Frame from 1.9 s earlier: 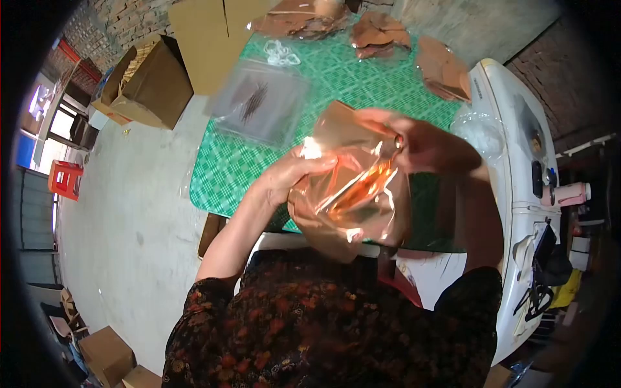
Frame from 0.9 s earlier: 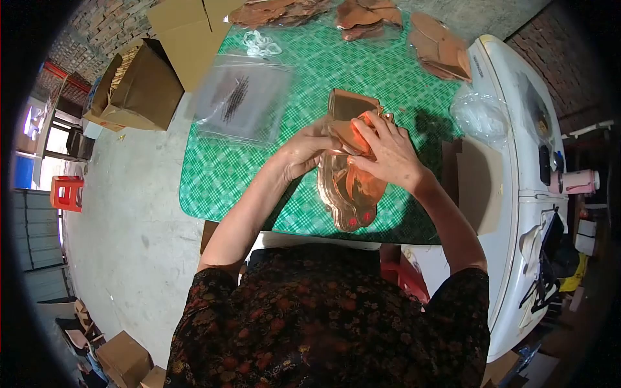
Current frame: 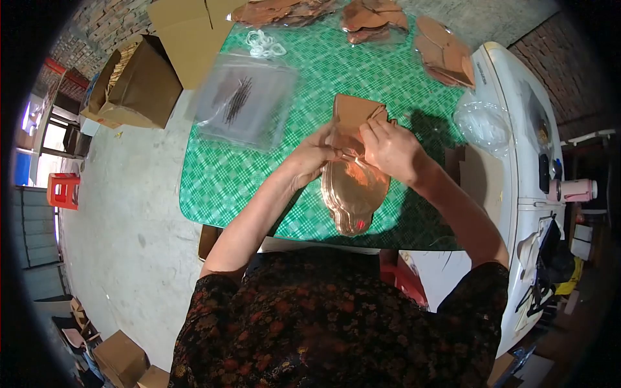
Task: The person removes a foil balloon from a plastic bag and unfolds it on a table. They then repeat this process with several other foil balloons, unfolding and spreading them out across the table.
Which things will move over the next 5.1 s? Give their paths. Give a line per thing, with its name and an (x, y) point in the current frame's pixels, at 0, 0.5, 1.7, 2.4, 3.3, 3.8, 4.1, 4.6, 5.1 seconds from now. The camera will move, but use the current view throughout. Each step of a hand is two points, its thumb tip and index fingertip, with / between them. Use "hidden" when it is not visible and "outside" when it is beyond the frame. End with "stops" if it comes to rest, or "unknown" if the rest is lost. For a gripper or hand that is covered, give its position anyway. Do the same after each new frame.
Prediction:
stack of copper foil letter balloons: (356, 165) (362, 145) (360, 143) (366, 135) (368, 147) (361, 156) (357, 161) (357, 161) (376, 152)
left hand: (340, 159)/(345, 123) (339, 158)/(343, 122) (337, 136)/(347, 125) (341, 127)/(348, 127) (358, 140)/(349, 122) (349, 138)/(347, 130) (345, 138)/(342, 139) (354, 138)/(352, 129) (379, 153)/(379, 144)
right hand: (371, 147)/(368, 132) (404, 47)/(404, 41) (351, 70)/(373, 39) (361, 65)/(351, 58) (397, 133)/(394, 117) (392, 142)/(392, 135) (395, 143)/(388, 141) (392, 148)/(391, 140) (408, 133)/(391, 115)

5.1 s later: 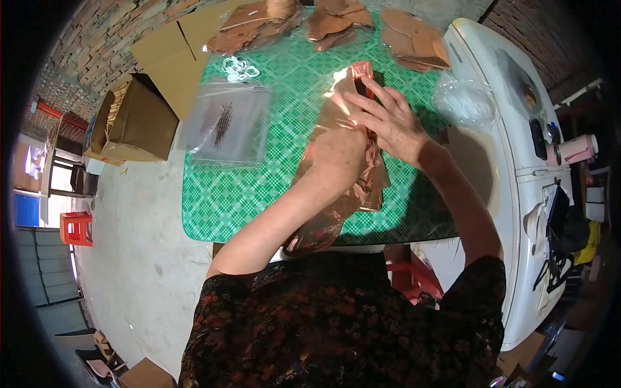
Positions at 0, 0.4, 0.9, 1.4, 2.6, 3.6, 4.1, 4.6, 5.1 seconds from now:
stack of copper foil letter balloons: (349, 150) (352, 152) (360, 155) (364, 161) (346, 170) (349, 163) (361, 164) (365, 164) (372, 161)
left hand: (353, 151)/(352, 142) (386, 162)/(369, 134) (372, 160)/(383, 155) (358, 191)/(366, 168) (354, 196)/(360, 174) (343, 170)/(358, 159) (299, 144)/(295, 122) (368, 94)/(350, 67) (382, 101)/(373, 101)
right hand: (378, 126)/(355, 112) (386, 133)/(374, 123) (398, 132)/(387, 125) (406, 134)/(385, 122) (354, 161)/(343, 151) (382, 154)/(377, 149) (412, 156)/(407, 153) (417, 164)/(414, 159) (422, 163)/(417, 158)

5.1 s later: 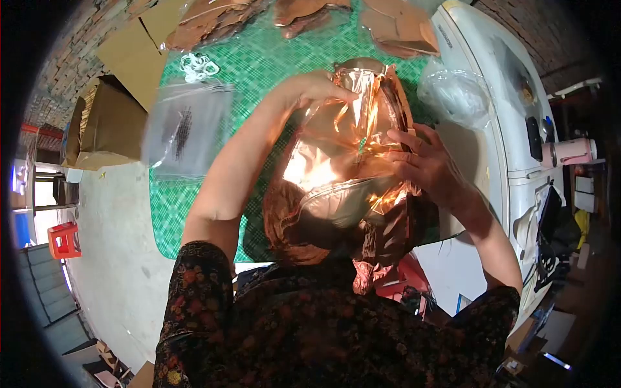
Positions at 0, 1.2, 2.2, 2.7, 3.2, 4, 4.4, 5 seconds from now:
stack of copper foil letter balloons: (347, 170) (296, 45) outside outside outside outside outside (319, 2)
copper foil letter A balloon: hidden (146, 101) outside outside outside outside outside outside
left hand: (359, 96)/(348, 95) outside unknown
right hand: (405, 175)/(399, 168) (415, 76)/outside unknown

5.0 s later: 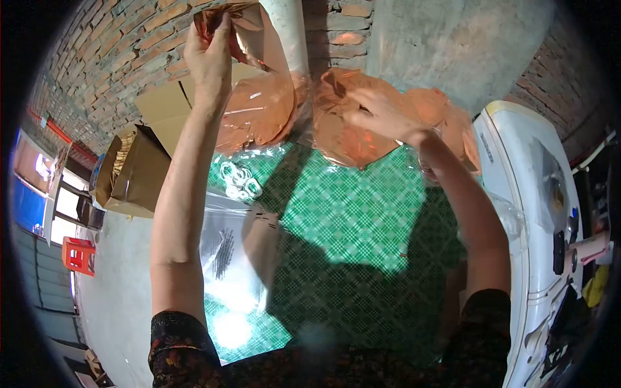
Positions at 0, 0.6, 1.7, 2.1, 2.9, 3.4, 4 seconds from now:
copper foil letter A balloon: (257, 53) (303, 64) (293, 188) (327, 266) (320, 301) (334, 310) (341, 301)
left hand: (222, 21)/(220, 14) (284, 16)/(283, 11) (315, 150)/(302, 86) (248, 288)/(255, 214) outside outside/(306, 366) (336, 350)/(333, 322)
right hand: (349, 124)/(351, 97) (336, 104)/(334, 92) (391, 197)/(377, 184) (396, 274)/(388, 233) (403, 336)/(398, 340) (376, 344)/(377, 337) (359, 323)/(376, 297)

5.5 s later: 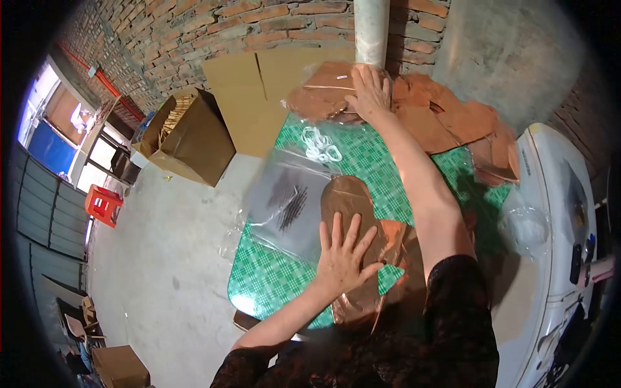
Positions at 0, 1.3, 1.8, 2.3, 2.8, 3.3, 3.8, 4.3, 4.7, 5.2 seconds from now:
clear plastic bag of copper foil balloons: (332, 92) (314, 314) (262, 367) (253, 370) (245, 374) (240, 373) (240, 374) (244, 349) (245, 341) (239, 336)
left hand: (382, 265)/(374, 228) (272, 259)/(270, 233) (226, 285)/(243, 282) (241, 312)/(247, 314) (264, 311)/(269, 309) (273, 325)/(265, 323) (265, 322)/(268, 315) (237, 298)/(244, 299) (229, 300)/(232, 296) (228, 293)/(220, 290)
right hand: (350, 96)/(356, 72) (449, 275)/(405, 246) (330, 327)/(336, 306) (303, 336)/(292, 328) (278, 323)/(280, 320) (274, 307)/(278, 304) (265, 308)/(268, 306) (275, 299)/(286, 276) (297, 277)/(294, 270) (280, 272)/(276, 267)

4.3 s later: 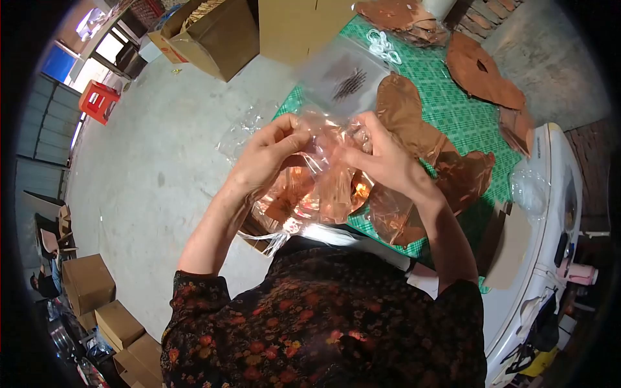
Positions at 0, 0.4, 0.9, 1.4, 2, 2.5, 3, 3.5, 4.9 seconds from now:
clear plastic bag of copper foil balloons: (320, 179) (320, 173) (318, 163) (311, 156) (307, 155) (289, 156) (301, 147) (302, 152) (288, 151)
left hand: (302, 131)/(309, 135) (288, 134)/(290, 132) (289, 126)/(273, 127) (255, 116)/(250, 108) (249, 119)/(248, 129) (235, 124)/(247, 137) (248, 135)/(243, 143) (262, 166)/(238, 170) (237, 162)/(228, 153)
right hand: (344, 143)/(355, 127) (363, 134)/(360, 127) (357, 116)/(350, 113) (347, 111)/(338, 114) (347, 103)/(345, 105) (299, 137)/(296, 105) (299, 169)/(298, 124) (300, 168)/(300, 123) (303, 180)/(304, 147)

